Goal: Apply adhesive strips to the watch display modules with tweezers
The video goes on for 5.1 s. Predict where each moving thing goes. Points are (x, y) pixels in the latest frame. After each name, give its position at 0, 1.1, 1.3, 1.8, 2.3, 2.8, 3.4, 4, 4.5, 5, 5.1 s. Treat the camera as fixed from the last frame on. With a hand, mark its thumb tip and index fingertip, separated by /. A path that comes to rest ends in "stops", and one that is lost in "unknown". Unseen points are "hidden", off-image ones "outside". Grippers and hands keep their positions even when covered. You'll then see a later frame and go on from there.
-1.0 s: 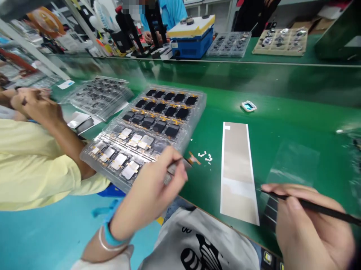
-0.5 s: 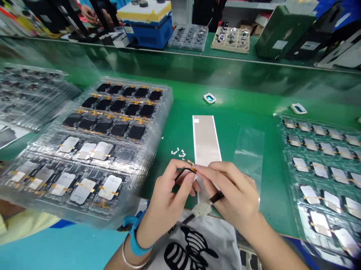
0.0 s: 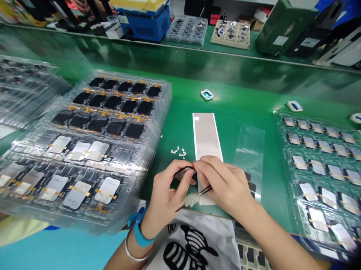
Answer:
black tweezers with taped handle: (197, 196) (223, 165) (225, 167) (230, 176) (228, 176) (256, 176) (258, 176) (246, 178) (241, 178) (257, 191) (257, 191)
watch display module with orange flex cable: (185, 173) (186, 181) (187, 180) (191, 180) (193, 178) (206, 206) (203, 190) (207, 204) (205, 194) (203, 183) (204, 183)
small beige adhesive strip: hidden hidden hidden hidden hidden (220, 184) (215, 179) (207, 179) (202, 180) (207, 183) (207, 183)
left hand: (192, 171)/(195, 171) (189, 178)/(187, 177) (189, 178)/(189, 176) (191, 176)/(192, 176) (197, 177)/(194, 175) (207, 210)/(212, 210) (206, 195)/(210, 196) (204, 207)/(211, 206) (209, 208)/(215, 200) (200, 177)/(201, 176) (201, 177)/(202, 176)
right hand: (201, 170)/(195, 167) (193, 176)/(193, 183) (194, 175)/(193, 182) (198, 174)/(197, 180) (201, 173)/(199, 181) (236, 173)/(230, 179) (236, 173)/(242, 175) (221, 177)/(219, 181) (217, 175)/(219, 178) (235, 183)/(243, 187) (234, 183)/(241, 187)

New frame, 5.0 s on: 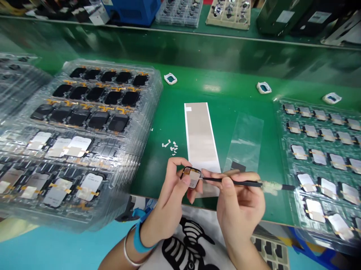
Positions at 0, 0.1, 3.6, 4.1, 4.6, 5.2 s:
black tweezers with taped handle: (248, 184) (248, 184) hidden hidden (280, 174) (198, 189)
watch display module with orange flex cable: (192, 177) (192, 177) (78, 151) (81, 153) stops
watch display module with orange flex cable: (42, 113) (42, 113) (42, 113) (45, 112) (100, 166) (177, 158)
left hand: (188, 170)/(190, 170) (189, 171)/(191, 169) (57, 150)/(67, 129) (56, 108)/(50, 112) (94, 166)/(106, 162) (185, 159)/(188, 158)

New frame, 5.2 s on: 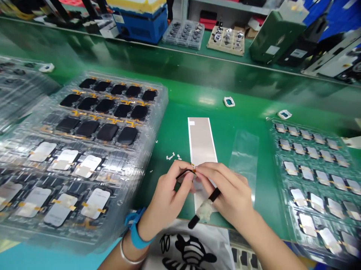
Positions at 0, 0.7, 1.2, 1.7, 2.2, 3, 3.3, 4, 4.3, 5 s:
black tweezers with taped handle: (206, 205) (193, 154) (213, 156) (219, 172) (254, 171) (266, 192) (272, 191) (244, 244) (254, 243) (263, 191)
watch display module with orange flex cable: (186, 174) (174, 176) (179, 174) (183, 176) (190, 182) (208, 192) (214, 196) (204, 197) (205, 199) hidden
small beige adhesive strip: hidden hidden hidden hidden (217, 192) (225, 194) (221, 195) (221, 195) (221, 195) (228, 193)
left hand: (193, 174)/(195, 173) (177, 169)/(178, 171) (184, 172)/(181, 171) (184, 174)/(186, 173) (191, 183)/(194, 183) (217, 225)/(218, 227) (210, 199)/(216, 196) (200, 199)/(207, 192) (202, 203)/(209, 196) (212, 219)/(215, 222)
right hand: (202, 176)/(196, 170) (186, 158)/(187, 163) (186, 169)/(188, 176) (190, 171)/(189, 177) (239, 168)/(222, 176) (241, 188)/(240, 193) (259, 184)/(260, 187) (228, 228)/(222, 225) (232, 214)/(229, 211) (239, 185)/(240, 191)

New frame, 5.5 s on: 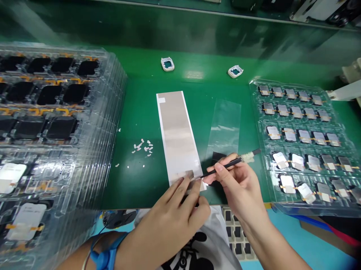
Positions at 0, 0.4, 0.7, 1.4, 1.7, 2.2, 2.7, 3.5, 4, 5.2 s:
black tweezers with taped handle: (231, 163) (250, 180) (243, 168) (239, 165) (232, 164) (254, 171) (238, 172) (230, 172) (229, 172) (262, 154)
watch display module with orange flex cable: hidden hidden hidden (207, 197) (192, 199) (178, 177) (177, 177) (180, 175) (179, 176) (182, 201)
small beige adhesive strip: (190, 175) (189, 175) (190, 175) (193, 174) (193, 178) (202, 172) (185, 174) (180, 175) (179, 175) hidden
left hand: (198, 209)/(199, 201) (202, 209)/(205, 197) (209, 204)/(211, 196) (214, 202)/(216, 192) (205, 211)/(206, 202) (174, 169)/(175, 167) (183, 170)/(179, 169) (175, 171)/(181, 168) (177, 169)/(181, 170) (192, 198)/(196, 196)
right hand: (214, 161)/(219, 165) (216, 176)/(219, 177) (217, 165)/(220, 168) (213, 164)/(215, 169) (212, 163)/(214, 168) (237, 162)/(242, 167) (218, 164)/(223, 170) (211, 166)/(217, 170) (209, 167)/(214, 169) (244, 151)/(242, 151)

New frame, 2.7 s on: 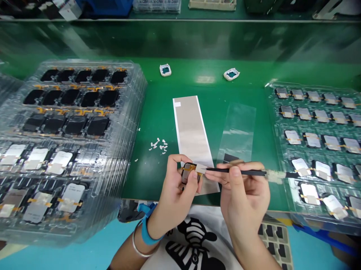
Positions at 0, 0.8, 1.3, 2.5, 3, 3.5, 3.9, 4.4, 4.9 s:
black tweezers with taped handle: (252, 173) (243, 172) (242, 172) (278, 158) (295, 158) (286, 161) (283, 160) (328, 196) (312, 198)
watch display module with orange flex cable: (191, 174) (193, 173) (193, 173) (194, 198) (227, 184) (234, 183) (234, 182) (225, 168) (224, 168)
black adhesive strip: (231, 158) (231, 158) (231, 158) (231, 158) (231, 158) (231, 158) (229, 156) (246, 165) (234, 169)
left hand: (196, 168)/(192, 167) (188, 168)/(195, 166) (190, 166)/(194, 168) (205, 195)/(208, 194) (231, 188)/(235, 185) (231, 180)/(234, 179) (231, 180)/(233, 177) (226, 168)/(233, 155) (228, 173)/(238, 147)
right hand: (231, 164)/(236, 170) (224, 166)/(229, 170) (222, 166)/(227, 168) (259, 153)/(256, 154) (262, 153)/(258, 156) (251, 157)/(254, 157) (250, 156)/(252, 157) (274, 183)/(305, 185) (257, 182)/(289, 186)

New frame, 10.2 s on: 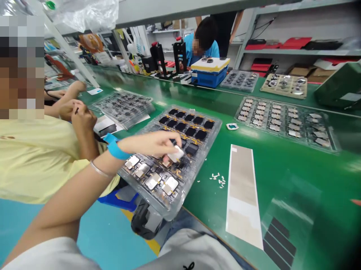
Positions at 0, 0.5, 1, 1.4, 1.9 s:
black tweezers with taped handle: hidden hidden hidden (258, 225) (244, 212)
watch display module with orange flex cable: (176, 153) (183, 167) stops
watch display module with orange flex cable: (160, 135) (163, 136) (216, 195) (241, 197) (229, 192)
left hand: (179, 149)/(176, 149) (165, 135)/(161, 133) (209, 187)/(214, 186) (241, 199)/(244, 201) (232, 194)/(232, 196)

